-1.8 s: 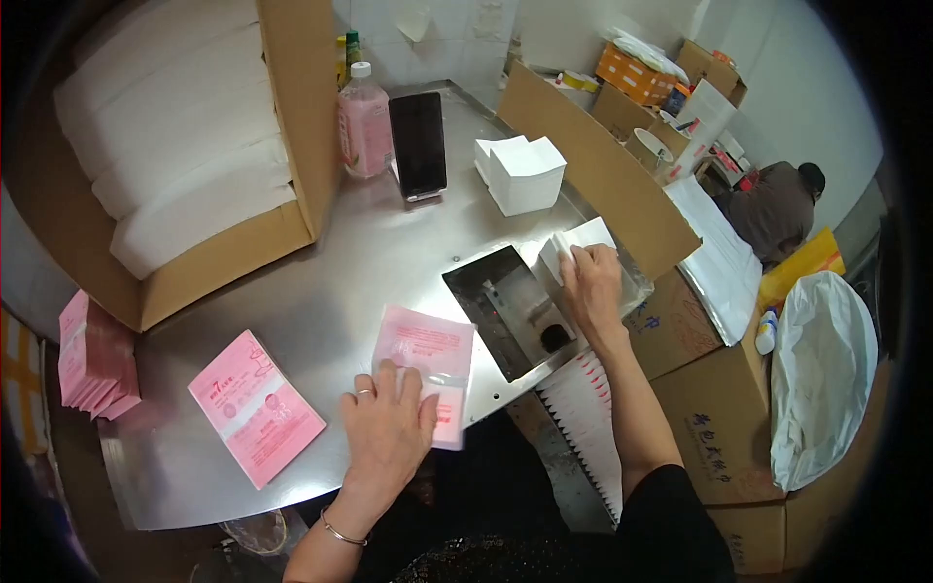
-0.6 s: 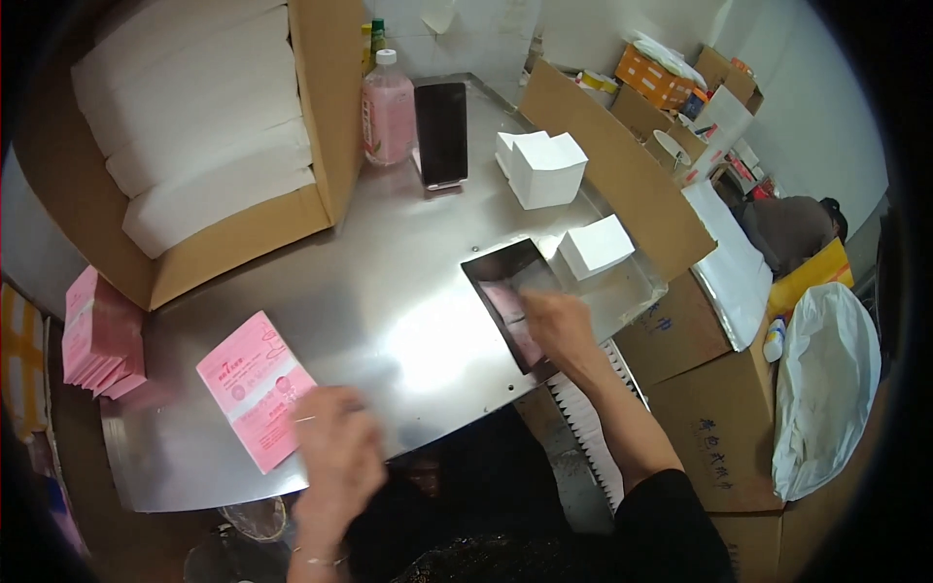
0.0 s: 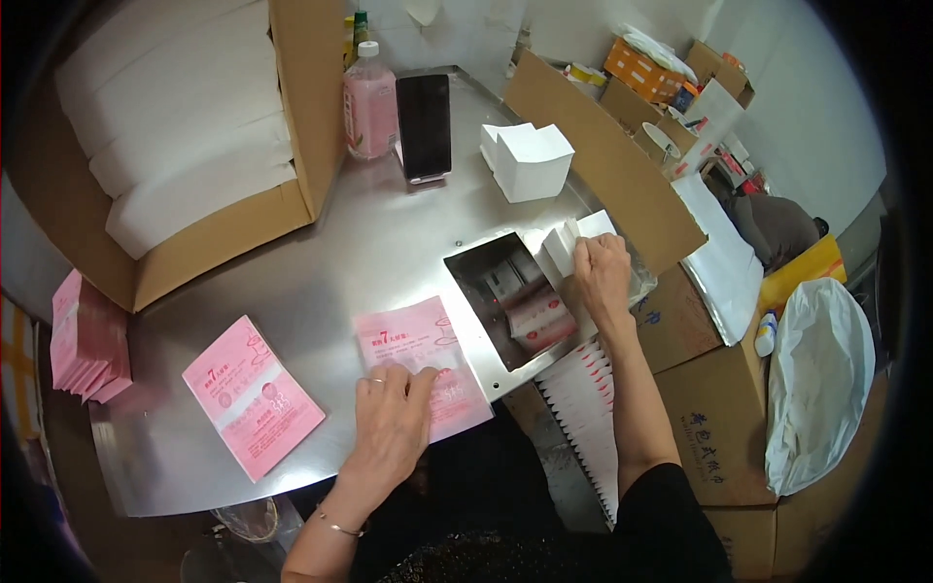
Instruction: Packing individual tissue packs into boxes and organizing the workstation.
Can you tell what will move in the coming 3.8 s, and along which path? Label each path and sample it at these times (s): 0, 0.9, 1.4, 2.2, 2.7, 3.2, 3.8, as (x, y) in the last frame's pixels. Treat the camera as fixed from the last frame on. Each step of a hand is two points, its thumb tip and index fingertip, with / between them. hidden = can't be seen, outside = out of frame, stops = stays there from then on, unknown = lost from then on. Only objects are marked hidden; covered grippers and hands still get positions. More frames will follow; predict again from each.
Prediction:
pink plastic tissue wrapper: (423, 370) (423, 359) (423, 367) (493, 288) (529, 299) hidden hidden
pink plastic tissue wrapper: (254, 396) (254, 396) (254, 396) (254, 396) (256, 384) (425, 355) (415, 359)
folded white tissues: (569, 240) (388, 341) hidden hidden hidden hidden hidden
folded white tissues: hidden hidden hidden hidden (570, 238) (427, 387) hidden
left hand: (421, 401)/(429, 373) (421, 396)/(402, 350) (451, 402)/(413, 363) (415, 440)/(426, 409) (263, 426)/(260, 403) (439, 420)/(411, 361) (438, 390)/(407, 350)
right hand: (577, 247)/(579, 249) (565, 250)/(572, 245) (573, 251)/(573, 252) (489, 299)/(488, 292) (568, 246)/(574, 255) (431, 392)/(422, 376) (564, 261)/(567, 251)

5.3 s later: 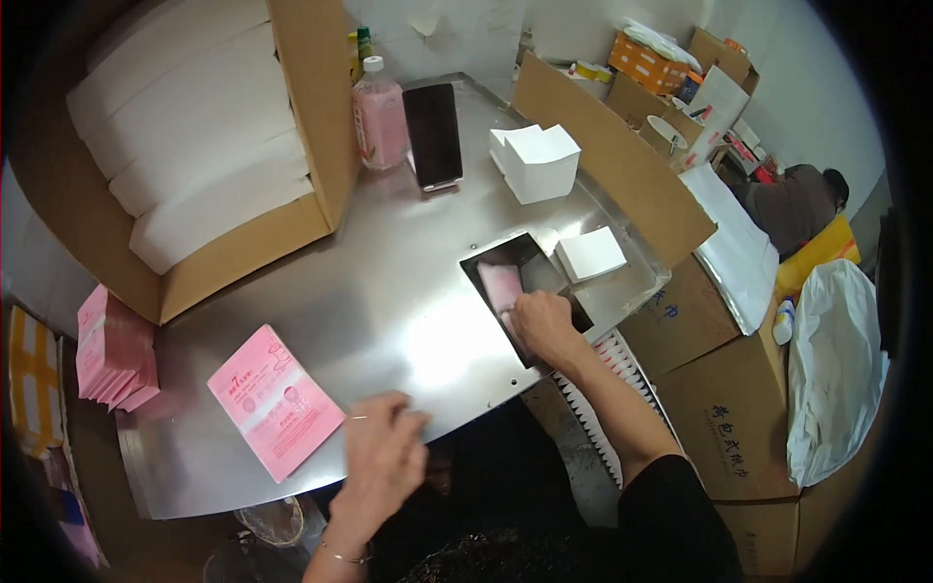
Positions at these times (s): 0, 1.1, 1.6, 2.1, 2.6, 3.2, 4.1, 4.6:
pink plastic tissue wrapper: (276, 401) (437, 354) (430, 355) (451, 362) (448, 353) (544, 301) hidden hidden
pink plastic tissue wrapper: hidden (276, 400) (276, 400) (276, 400) (276, 400) (276, 394) (442, 342) (437, 357)
left hand: (402, 437)/(410, 411) (453, 395)/(428, 348) (454, 386)/(421, 355) (461, 389)/(435, 369) (459, 410)/(452, 347) (270, 440)/(265, 423) (453, 393)/(428, 340) (442, 399)/(411, 337)
right hand: (517, 310)/(518, 301) (450, 370)/(444, 353) (575, 268)/(579, 258) (578, 265)/(582, 257) (448, 368)/(440, 343) (574, 268)/(580, 267) (437, 382)/(429, 364) (461, 390)/(443, 371)

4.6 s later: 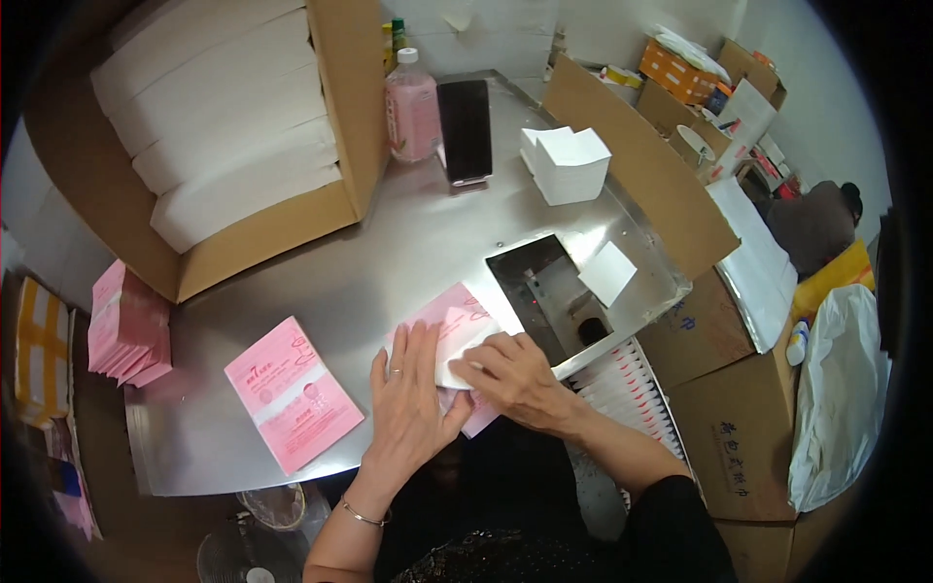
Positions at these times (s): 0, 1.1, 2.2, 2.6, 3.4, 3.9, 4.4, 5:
pink plastic tissue wrapper: (455, 354) (454, 366) (468, 309) (543, 309) hidden hidden hidden hidden
pink plastic tissue wrapper: (293, 394) (293, 394) (293, 394) (288, 389) (287, 390) (424, 361) (443, 315) (442, 349)
tall double stack of white tissues: (566, 163) (566, 163) (566, 163) (566, 163) (597, 234) (612, 231) stops
folded white tissues: (464, 360) (448, 391) hidden hidden hidden hidden hidden hidden
left hand: (457, 396)/(431, 333) (450, 388)/(429, 358) (472, 411)/(471, 344) (338, 453)/(346, 430) (282, 416)/(282, 409) (428, 391)/(423, 377) (479, 395)/(455, 333) (460, 392)/(433, 346)
right hand: (476, 388)/(460, 368) (566, 152)/(573, 145) (475, 334)/(471, 321) (559, 203)/(559, 200) (597, 200)/(606, 192) (616, 250)/(620, 234) (415, 367)/(416, 358) (598, 242)/(602, 247)

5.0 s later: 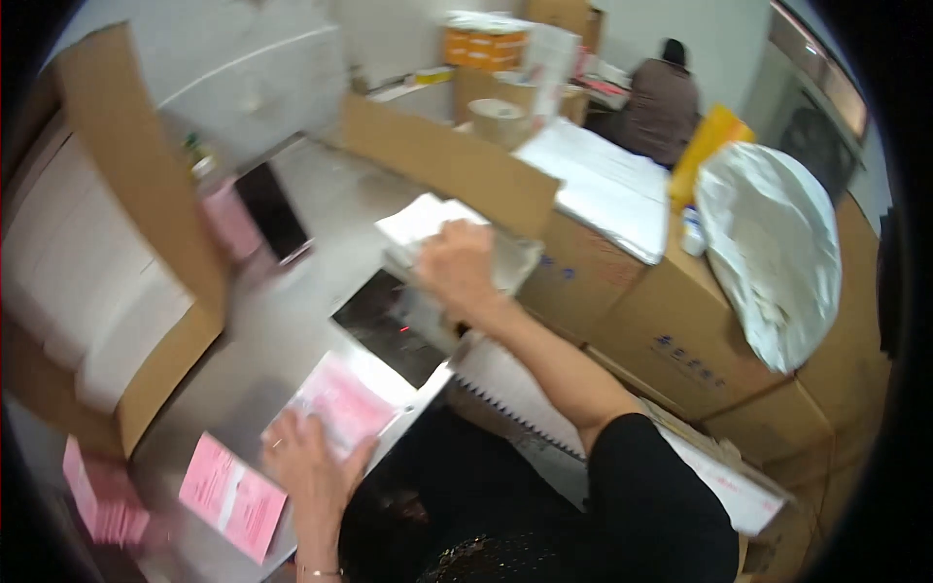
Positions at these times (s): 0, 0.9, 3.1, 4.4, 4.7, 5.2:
pink plastic tissue wrapper: (332, 411) (388, 330) hidden hidden hidden hidden
pink plastic tissue wrapper: (232, 496) (232, 496) (340, 426) (325, 369) (399, 324) (426, 320)
left hand: (362, 442)/(317, 413) (364, 490)/(353, 460) (384, 441)/(327, 413) (375, 434)/(324, 390) (386, 485)/(376, 459) (251, 523)/(244, 509)
right hand: (424, 255)/(433, 256) (386, 333)/(390, 332) (444, 254)/(446, 250) (336, 377)/(326, 359) (401, 334)/(405, 331) (446, 249)/(447, 244)

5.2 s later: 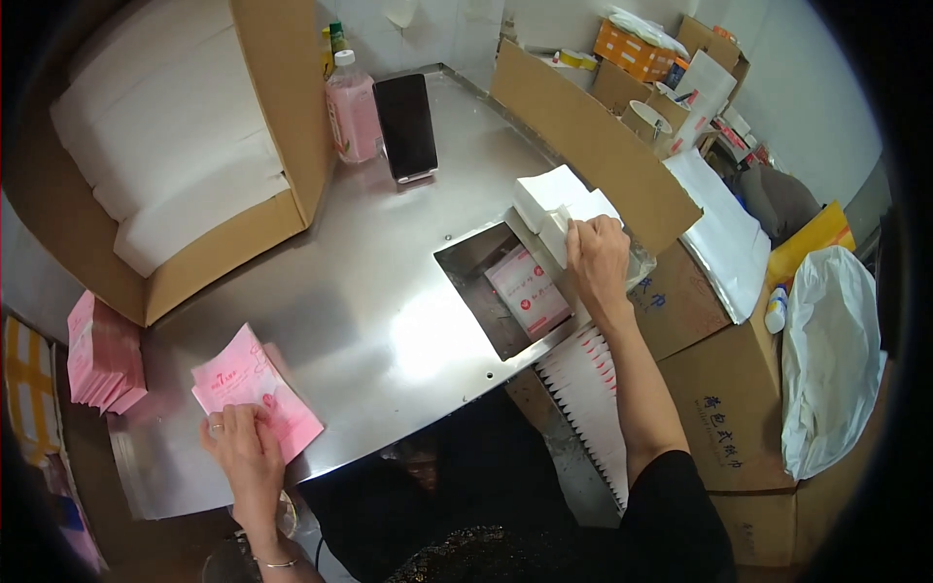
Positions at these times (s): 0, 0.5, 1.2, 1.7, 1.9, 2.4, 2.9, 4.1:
pink plastic tissue wrapper: (254, 394) (413, 353) (401, 353) (423, 353) (449, 301) (518, 298) (518, 298) hidden
pink plastic tissue wrapper: hidden (256, 410) (256, 410) (256, 410) (256, 410) (256, 407) (400, 370) (414, 362)
folded white tissues: (569, 217) (421, 378) hidden hidden hidden hidden hidden hidden
folded white tissues: hidden hidden (570, 222) (431, 367) hidden hidden hidden hidden
left hand: (261, 435)/(261, 418) (422, 409)/(397, 351) (433, 383)/(394, 346) (422, 404)/(409, 344) (415, 418)/(411, 362) (250, 439)/(246, 428) (398, 395)/(399, 380) (435, 386)/(405, 352)
right hand: (573, 230)/(574, 227) (438, 376)/(427, 348) (569, 236)/(573, 239) (438, 397)/(422, 376) (455, 315)/(449, 300) (566, 241)/(571, 234) (580, 238)/(578, 235) (573, 246)/(572, 235)

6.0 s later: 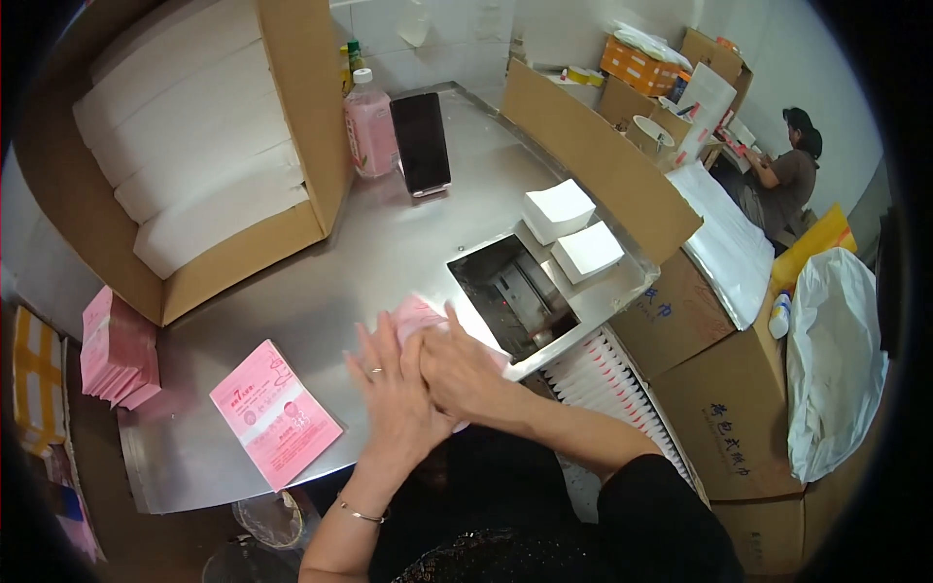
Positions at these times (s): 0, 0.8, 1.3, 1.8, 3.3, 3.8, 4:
pink plastic tissue wrapper: (437, 350) (445, 364) (458, 314) (534, 304) hidden hidden hidden
pink plastic tissue wrapper: (276, 414) (276, 414) (276, 414) (276, 405) (449, 375) (450, 330) (464, 304)
left hand: (450, 395)/(425, 340) (444, 398)/(431, 367) (423, 419)/(417, 359) (270, 454)/(267, 434) (443, 403)/(433, 375) (443, 408)/(432, 344) (461, 424)/(454, 381)
right hand: (436, 376)/(425, 359) (584, 271)/(581, 248) (461, 315)/(460, 304) (580, 265)/(586, 265) (577, 276)/(573, 257) (455, 334)/(448, 314) (477, 316)/(475, 297)

